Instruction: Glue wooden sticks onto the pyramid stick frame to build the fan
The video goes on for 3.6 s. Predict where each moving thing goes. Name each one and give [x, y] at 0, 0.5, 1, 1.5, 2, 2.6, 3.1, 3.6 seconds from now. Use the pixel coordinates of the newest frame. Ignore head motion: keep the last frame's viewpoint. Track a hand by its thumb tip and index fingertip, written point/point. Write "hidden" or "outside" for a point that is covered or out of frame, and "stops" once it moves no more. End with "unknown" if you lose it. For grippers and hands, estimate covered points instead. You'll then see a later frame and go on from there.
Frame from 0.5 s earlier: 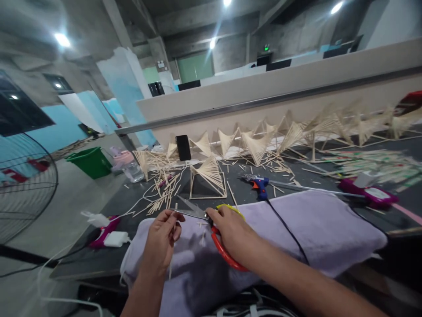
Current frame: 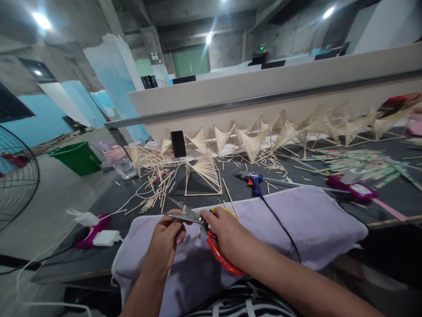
red-handled scissors: [208, 229] [211, 229] [211, 227] [224, 233] [220, 237] [215, 235] [198, 217] [184, 209]
thin wooden stick: [175, 240] [182, 236] [182, 236] [190, 241] [194, 222] [183, 233] [173, 215] [164, 201]
left hand: [185, 218]/[186, 217] [192, 220]/[194, 219] [193, 218]/[193, 222] [204, 219]/[204, 226] [196, 229]/[199, 234] [192, 224]/[193, 231] [177, 205]/[178, 212] [165, 201]/[164, 211]
right hand: [212, 233]/[200, 217] [215, 233]/[204, 216] [216, 236]/[206, 222] [232, 243]/[216, 226] [229, 246]/[213, 229] [220, 239]/[208, 228] [200, 226]/[193, 212] [187, 215]/[180, 206]

